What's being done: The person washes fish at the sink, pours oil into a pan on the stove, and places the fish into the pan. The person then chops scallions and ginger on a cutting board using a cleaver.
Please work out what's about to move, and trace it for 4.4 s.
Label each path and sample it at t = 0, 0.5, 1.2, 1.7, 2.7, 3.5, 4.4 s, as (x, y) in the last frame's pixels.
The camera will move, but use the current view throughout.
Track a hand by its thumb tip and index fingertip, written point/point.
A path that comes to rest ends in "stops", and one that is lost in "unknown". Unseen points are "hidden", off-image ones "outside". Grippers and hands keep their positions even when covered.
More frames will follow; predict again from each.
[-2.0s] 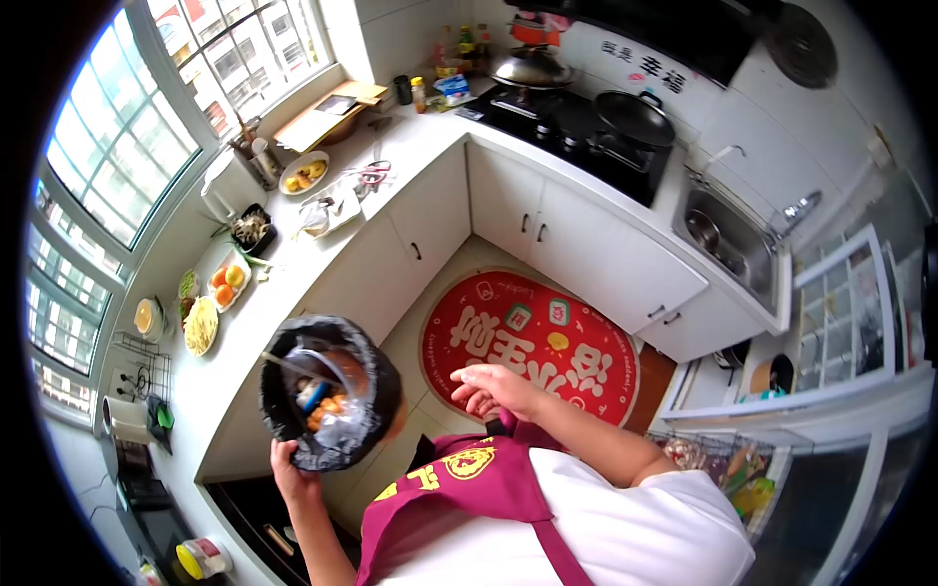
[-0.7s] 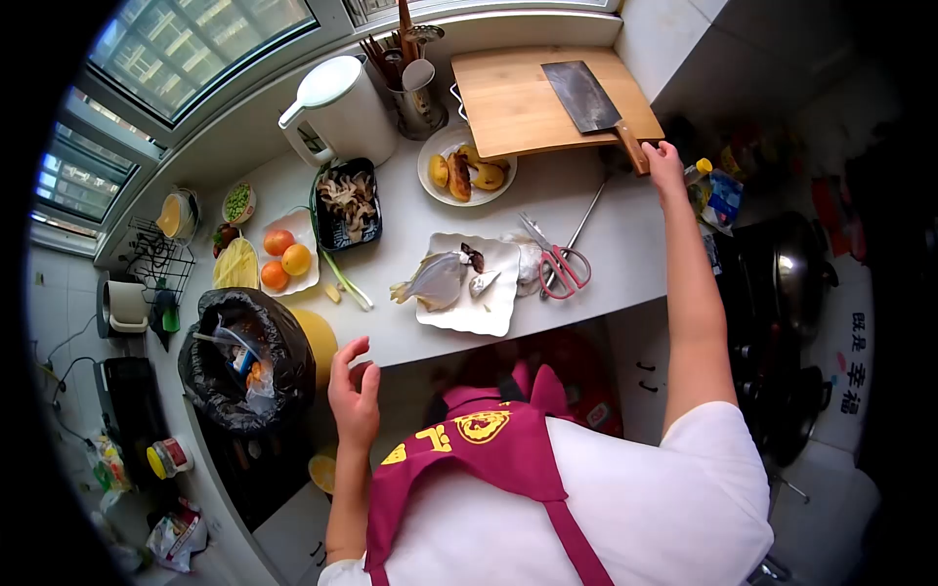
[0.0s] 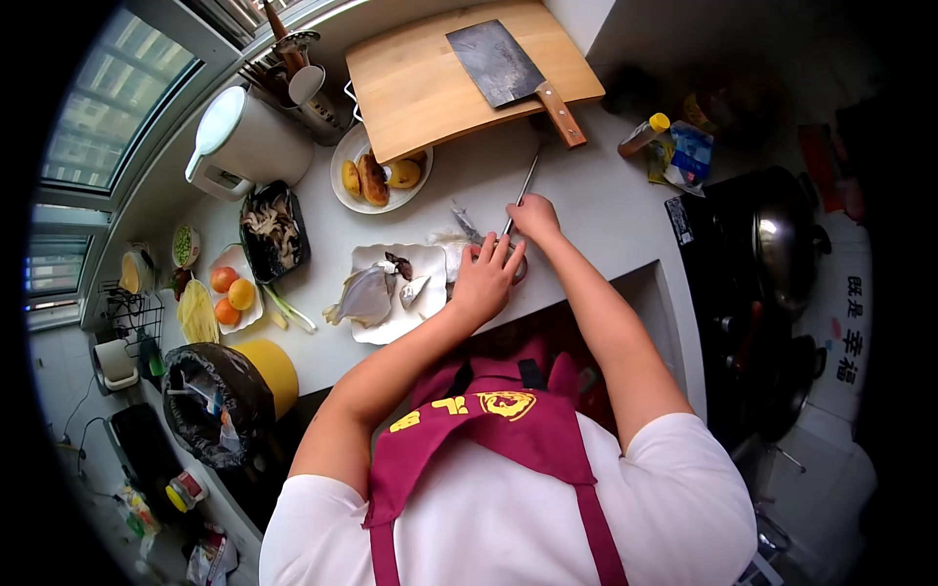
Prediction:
long metal spatula: (525, 188) (705, 254) (693, 214) stops
red-handled scissors: (478, 239) (489, 253) (470, 228) (456, 251) (445, 262) stops
crumpled white wipe: (448, 246) (451, 245) (454, 243) (445, 249) (427, 260) stops
wooden cutting board: (462, 81) (462, 81) (462, 81) (465, 74) (561, 260) (568, 246) (559, 204)
cleaver with wooden handle: (503, 67) (503, 67) (503, 67) (503, 67) (613, 272) (612, 258) (592, 202)
silver flat fish: (365, 294) (365, 294) (365, 294) (365, 294) (365, 294) (365, 294) (342, 310)
left hand: (503, 283)/(521, 241) (502, 241)/(493, 206) (514, 271)/(515, 243) (467, 246)/(449, 210) (506, 375)/(502, 344) (509, 339)/(511, 346) (336, 303)/(330, 302)
right hand: (514, 208)/(520, 214) (684, 276)/(677, 285) (676, 163)/(681, 157) (576, 81)/(562, 87) (667, 314)/(655, 308) (657, 303)/(647, 299) (624, 258)/(634, 266)

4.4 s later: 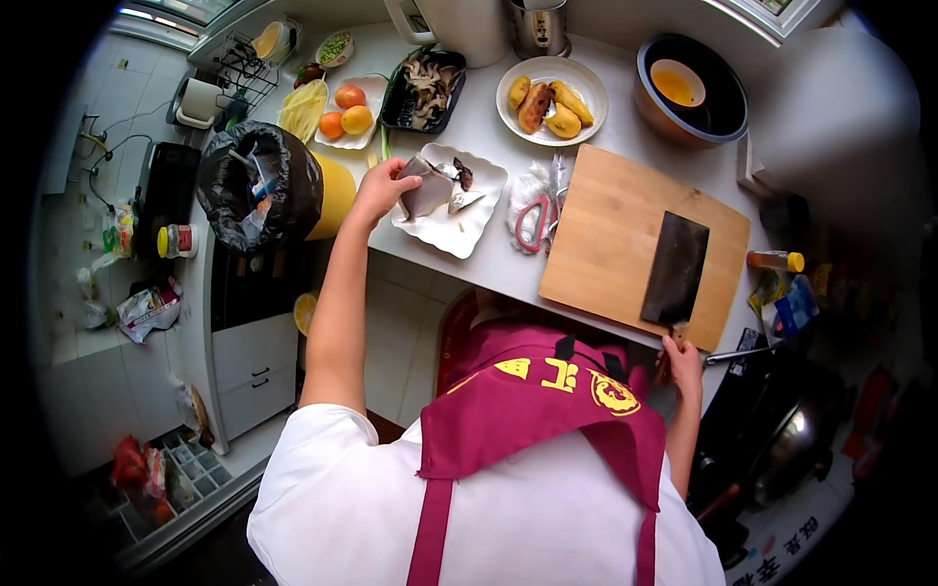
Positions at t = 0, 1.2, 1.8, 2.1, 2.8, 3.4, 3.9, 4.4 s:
silver flat fish: (425, 190) (218, 189) (153, 247) (158, 240) outside outside outside outside
white square scalloped plate: (450, 201) (381, 172) (195, 186) (217, 168) (492, 532) outside outside outside
fish scraps: (463, 185) (395, 145) hidden hidden hidden hidden hidden hidden
left hand: (421, 182)/(417, 177) (255, 183)/(250, 157) (169, 228)/(164, 224) (165, 221)/(168, 212) (491, 546)/(528, 564) outside outside outside
right hand: (666, 336)/(667, 349) (426, 174)/(428, 189) (168, 169)/(172, 163) (205, 137)/(220, 139) (495, 555)/(488, 548) outside outside outside

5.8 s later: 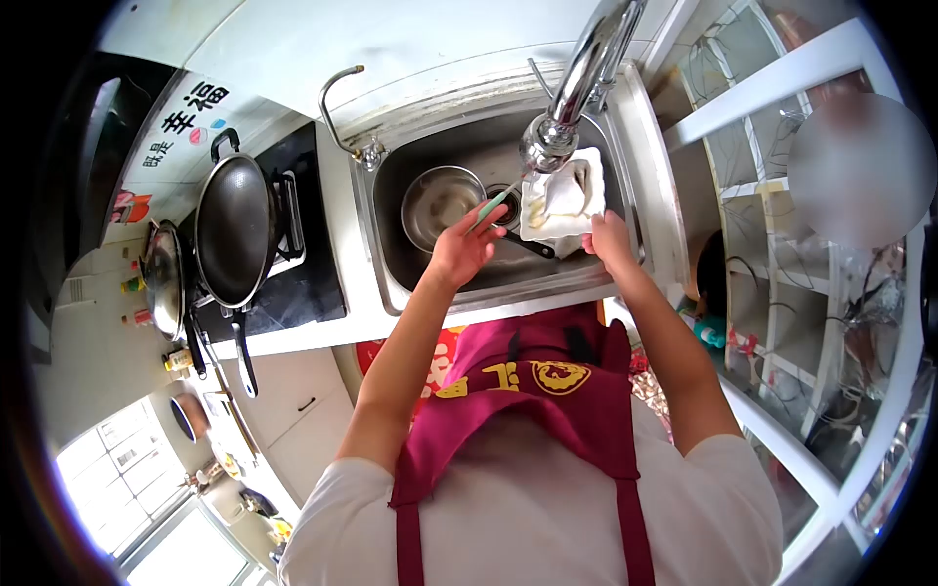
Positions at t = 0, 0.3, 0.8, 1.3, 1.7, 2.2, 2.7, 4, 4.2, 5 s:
silver flat fish: (566, 192) (562, 197) (560, 209) (561, 219) (501, 199) (428, 219) (431, 218) hidden hidden hidden
white square scalloped plate: (561, 195) (563, 198) (563, 213) (565, 224) (504, 207) (432, 228) (437, 226) (438, 217) stops
green-handled brush: (494, 204) (518, 200) (519, 202) (438, 223) hidden hidden hidden hidden hidden hidden
metal sink strainer: (503, 205) (503, 205) (503, 205) (503, 205) (502, 204) (501, 202) (504, 204) (501, 271) (401, 327) (284, 582)
left hand: (475, 212)/(491, 202) (500, 203)/(520, 200) (502, 209)/(521, 208) (447, 230)/(436, 220) (467, 217)/(476, 216) (397, 244)/(408, 239) (403, 241)/(412, 236) (357, 451)/(330, 443) (352, 513)/(335, 512) (423, 556)/(427, 565)
right hand: (595, 216)/(591, 224) (596, 217)/(592, 225) (600, 233)/(596, 242) (605, 247)/(600, 256) (546, 225)/(538, 235) (512, 215)/(510, 216) (511, 218)/(511, 219) (517, 276)/(504, 263) (423, 338)/(420, 333) (275, 575)/(280, 578)

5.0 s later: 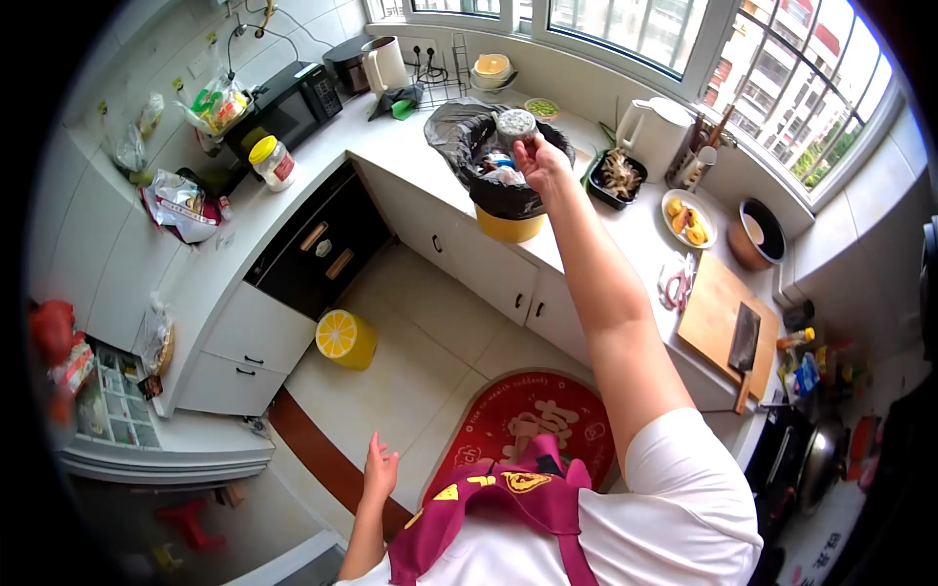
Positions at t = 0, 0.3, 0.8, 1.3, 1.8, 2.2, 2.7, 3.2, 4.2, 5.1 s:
metal sink strainer: (514, 126) (520, 88) (596, 197) outside outside outside hidden hidden hidden hidden
left hand: (394, 456)/(372, 432) (398, 478)/(372, 459) (407, 438)/(393, 408) (522, 506)/(537, 492) outside outside outside outside outside outside
right hand: (540, 125)/(528, 127) (537, 106)/(523, 109) (592, 229)/(598, 226) outside outside outside outside outside outside outside

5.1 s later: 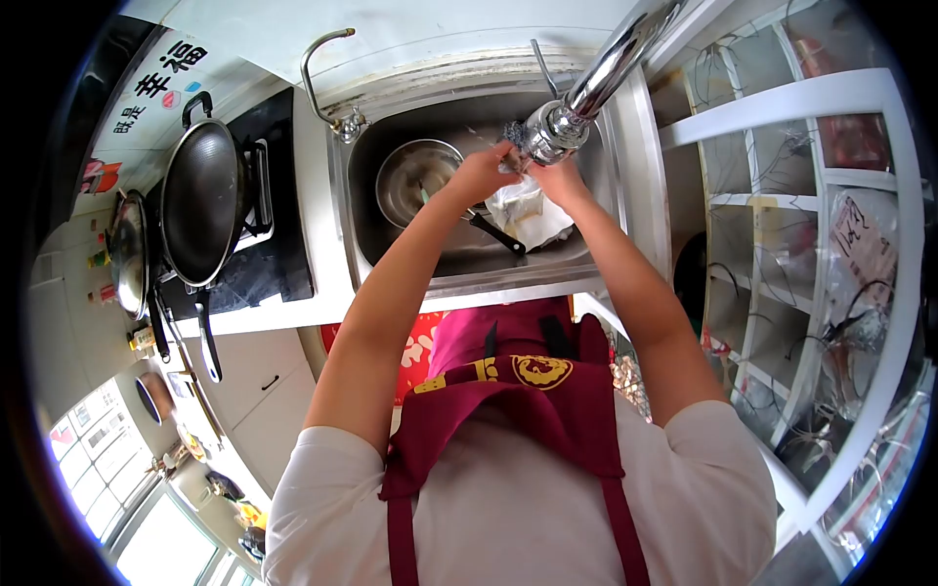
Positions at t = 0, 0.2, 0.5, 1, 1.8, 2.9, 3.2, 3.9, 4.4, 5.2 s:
silver flat fish: (519, 170) (538, 181) (537, 190) (536, 185) (483, 184) (525, 185) (536, 184) (538, 178) hidden hidden
left hand: (520, 179)/(512, 159) (533, 167)/(521, 153) (525, 201)/(499, 178) (521, 181)/(512, 166) (478, 189)/(480, 169) (520, 171)/(512, 153) (526, 169)/(524, 167) (445, 247)/(428, 239) (280, 398)/(275, 388) (158, 417)/(159, 413)
right hand: (524, 163)/(525, 157) (549, 170)/(548, 166) (576, 194)/(579, 195) (573, 191)/(573, 191) (477, 167)/(492, 173) (533, 171)/(527, 167) (545, 158)/(542, 152) (559, 202)/(554, 183) (547, 212)/(560, 216) (224, 303)/(234, 294)

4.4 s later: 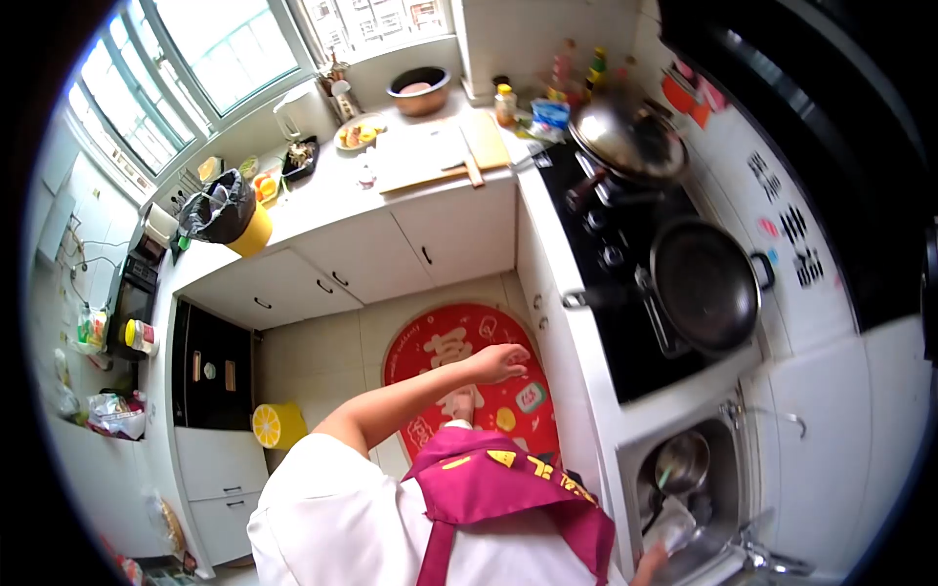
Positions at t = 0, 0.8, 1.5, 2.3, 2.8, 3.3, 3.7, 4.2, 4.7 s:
small red-rimmed bowl: (416, 88) (416, 88) (422, 105) (466, 51) (678, 210) (704, 267) (715, 244) (744, 291) (708, 399)
left hand: (525, 371)/(526, 357) (425, 109)/(425, 108) (409, 101)/(411, 105) (447, 42)/(460, 45) (660, 182)/(668, 188) (693, 264)/(709, 244) (691, 245)/(720, 226) (735, 277)/(732, 286) (694, 401)/(696, 394)
right hand: (658, 542)/(652, 548) (604, 289)/(606, 298) (555, 211)/(558, 223) (482, 365)/(491, 366) (420, 492)/(419, 491) (407, 456)/(407, 454) (444, 474)/(443, 474) (455, 497)/(455, 492) outside

